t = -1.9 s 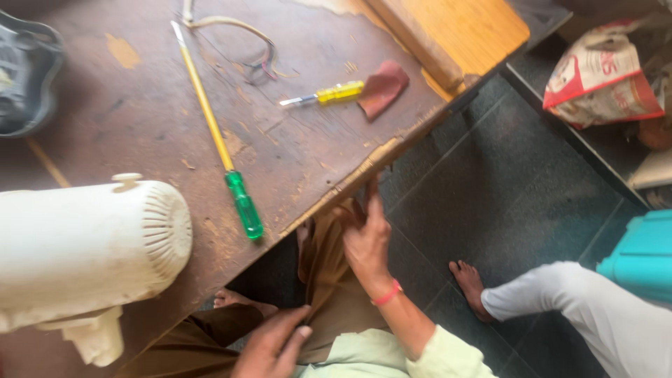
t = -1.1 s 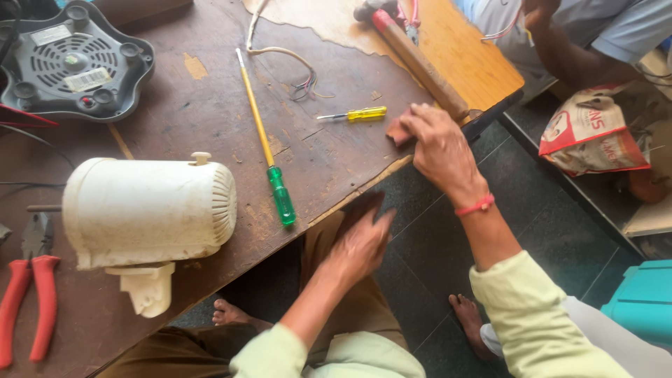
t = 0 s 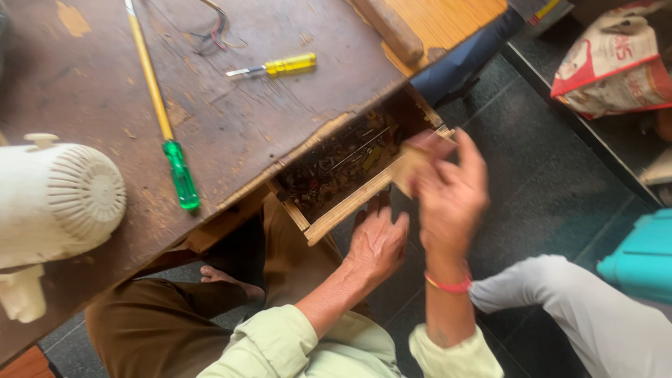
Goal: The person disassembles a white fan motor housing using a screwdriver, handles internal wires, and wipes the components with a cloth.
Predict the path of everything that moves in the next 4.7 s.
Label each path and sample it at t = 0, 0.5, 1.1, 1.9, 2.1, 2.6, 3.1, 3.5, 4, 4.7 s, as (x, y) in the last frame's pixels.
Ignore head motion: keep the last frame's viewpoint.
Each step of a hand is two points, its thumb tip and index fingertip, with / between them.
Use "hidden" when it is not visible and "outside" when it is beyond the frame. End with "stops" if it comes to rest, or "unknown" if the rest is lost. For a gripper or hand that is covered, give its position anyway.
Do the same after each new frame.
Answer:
reddish sandpaper piece: (422, 158) (339, 179) (339, 179) (339, 179) hidden hidden hidden hidden hidden hidden
long green-handled screwdriver: (160, 110) (160, 110) (159, 102) (214, 54) (225, 66) stops
small yellow tester screwdriver: (275, 66) (275, 66) (216, 87) (221, 58) (237, 73) stops
white fan motor housing: (47, 208) (47, 208) (47, 208) (47, 208) (47, 208) (39, 216) (83, 197) (113, 176) (82, 199) (53, 220)
left hand: (397, 237)/(399, 218) (387, 272)/(404, 249) (217, 162)/(207, 154) outside (5, 360)/outside (45, 273)/outside (116, 253)/(41, 264) (122, 248)/(55, 238) (34, 278)/(24, 274) (116, 283)/outside
right hand: (418, 169)/(453, 137) (330, 110)/(323, 89) (235, 103)/(232, 88) (233, 88)/(221, 69) (184, 126)/(170, 104) (130, 196)/(115, 132) (118, 256)/(101, 143) (145, 217)/(131, 141) (127, 249)/(91, 157) (120, 270)/(95, 173)

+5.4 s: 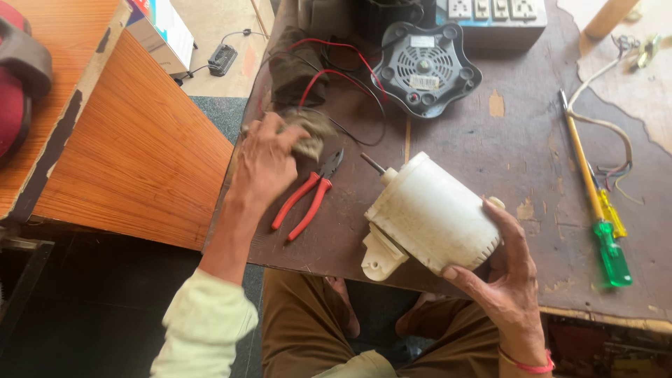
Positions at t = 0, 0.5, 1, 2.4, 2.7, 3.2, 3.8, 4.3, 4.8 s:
white fan motor housing: (436, 215) (442, 213) (436, 211) (447, 219) (448, 221) (436, 212) (438, 209) (436, 209) (431, 211)
khaki rag: (299, 134) hidden hidden (271, 49) (299, 66) (274, 47) stops
dark olive cloth: (296, 76) (296, 76) (305, 81) (296, 7) (304, 20) (306, 4) stops
red and black wires: (336, 84) (336, 84) (336, 84) (336, 84) (336, 84) (336, 84) (310, 88) (342, 10) (325, 75)
right hand: (447, 272)/(485, 207) (454, 266)/(495, 202) (454, 266)/(494, 201) (463, 260)/(501, 206) (467, 259)/(502, 206) (451, 264)/(491, 205) (445, 257)/(492, 199) (443, 258)/(487, 198) (437, 260)/(483, 200)

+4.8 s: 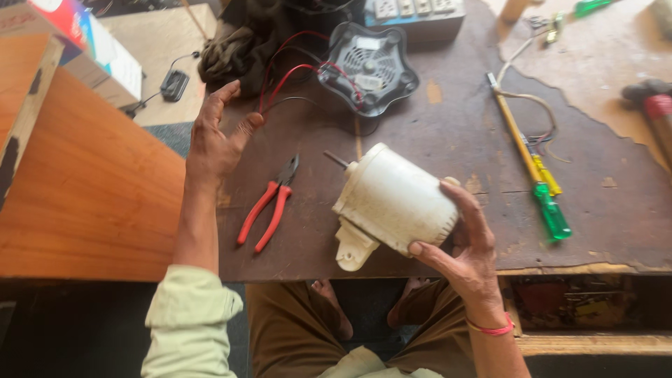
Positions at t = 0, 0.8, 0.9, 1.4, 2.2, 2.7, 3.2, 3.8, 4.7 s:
white fan motor housing: (397, 203) (404, 200) (405, 199) (406, 201) (401, 219) (392, 193) (388, 187) (388, 190) (389, 202)
red-handled pliers: (271, 202) (253, 184) (254, 185) (256, 184) (268, 187) (253, 183) (245, 177) (249, 203) (249, 203)
left hand: (260, 119)/(237, 90) (267, 203)/(238, 182) (272, 205)/(235, 183) (278, 201)/(240, 197) (280, 201)/(259, 181) (264, 198)/(244, 186) (260, 193)/(241, 182) (355, 241)/(331, 209) (361, 230)/(336, 195)
right hand: (410, 249)/(442, 186) (416, 246)/(449, 187) (418, 244)/(451, 186) (415, 244)/(449, 184) (385, 248)/(415, 184) (407, 235)/(436, 175) (403, 236)/(433, 177) (403, 238)/(437, 172) (526, 105)/(533, 87)

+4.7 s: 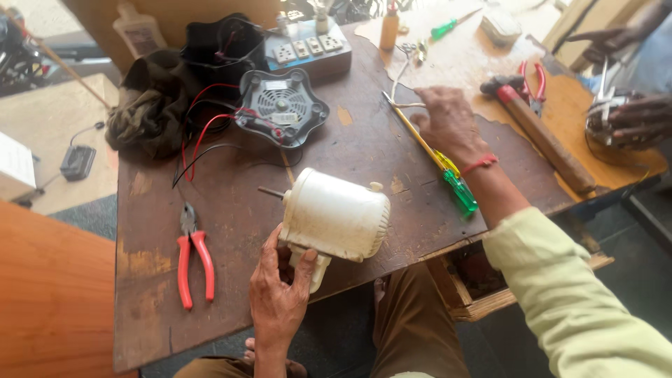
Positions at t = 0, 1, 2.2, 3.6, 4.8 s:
white fan motor housing: (334, 216) (334, 224) (334, 224) (334, 224) (343, 201)
white multi-core cable: (410, 104) (305, 361) (348, 360) outside (350, 296)
left hand: (315, 249)/(282, 224) (223, 348)/(238, 327) (335, 364)/(340, 354) (307, 348)/(286, 319) (308, 271)/(302, 252)
right hand: (418, 115)/(419, 99) (383, 373)/(360, 360) (357, 376)/(353, 368) (347, 344)/(340, 336) (363, 294)/(355, 298)

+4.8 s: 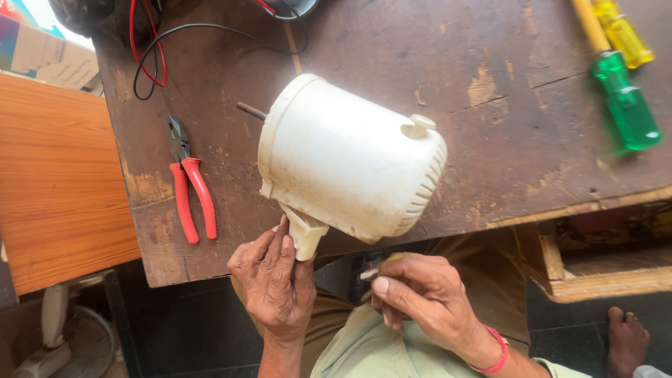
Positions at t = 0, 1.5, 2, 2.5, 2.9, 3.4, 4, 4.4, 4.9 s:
white fan motor housing: (352, 160) (348, 87) (363, 81) (381, 78) (380, 77) (374, 69) (399, 87) (387, 88) (387, 88)
white multi-core cable: (370, 275) (455, 343) (392, 350) (383, 359) (380, 324) (401, 299) (435, 297) (420, 315) (380, 371)
left hand: (308, 248)/(290, 234) (296, 95)/(241, 46) (301, 84)/(236, 56) (356, 116)/(303, 90) (335, 136)/(281, 101) (352, 150)/(325, 139) (390, 193)/(366, 168) (402, 260)/(387, 221) (340, 238)/(328, 234)
right hand: (383, 284)/(372, 285) (498, 213)/(487, 184) (393, 244)/(373, 215) (394, 234)/(379, 218) (365, 231)/(365, 208) (410, 227)/(406, 201) (446, 253)/(445, 226) (433, 240)/(435, 228) (375, 273)/(370, 245)

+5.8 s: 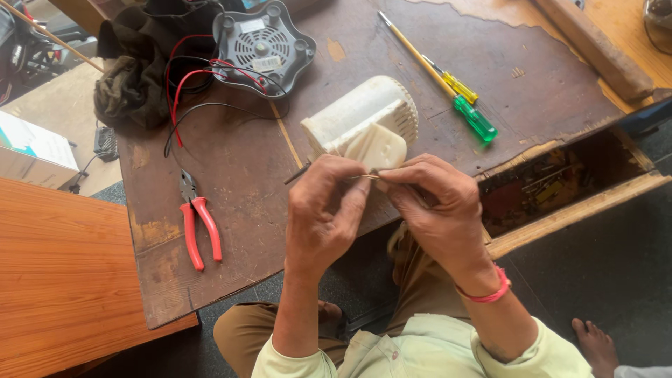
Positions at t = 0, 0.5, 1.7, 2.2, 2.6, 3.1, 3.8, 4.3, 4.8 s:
white fan motor housing: (360, 128) (360, 128) (370, 133) (351, 158) (373, 144) (377, 146) (368, 140) (370, 147) (348, 163)
white multi-core cable: (404, 215) (408, 247) (397, 227) (485, 222) (435, 182) (441, 206) (406, 196) (397, 211) (463, 169)
left hand: (365, 178)/(365, 168) (357, 181)/(362, 172) (361, 190)/(376, 159) (366, 202)/(379, 180) (386, 184)/(398, 161) (382, 200)/(389, 182) (342, 200)/(344, 169) (351, 175)/(340, 138) (320, 135)/(305, 128)
right hand: (388, 185)/(384, 174) (389, 192)/(388, 176) (406, 222)/(403, 211) (470, 186)/(460, 175) (454, 191)/(446, 181) (452, 188)/(449, 183) (420, 164)/(423, 161) (382, 108)/(379, 104) (456, 147)/(459, 127)

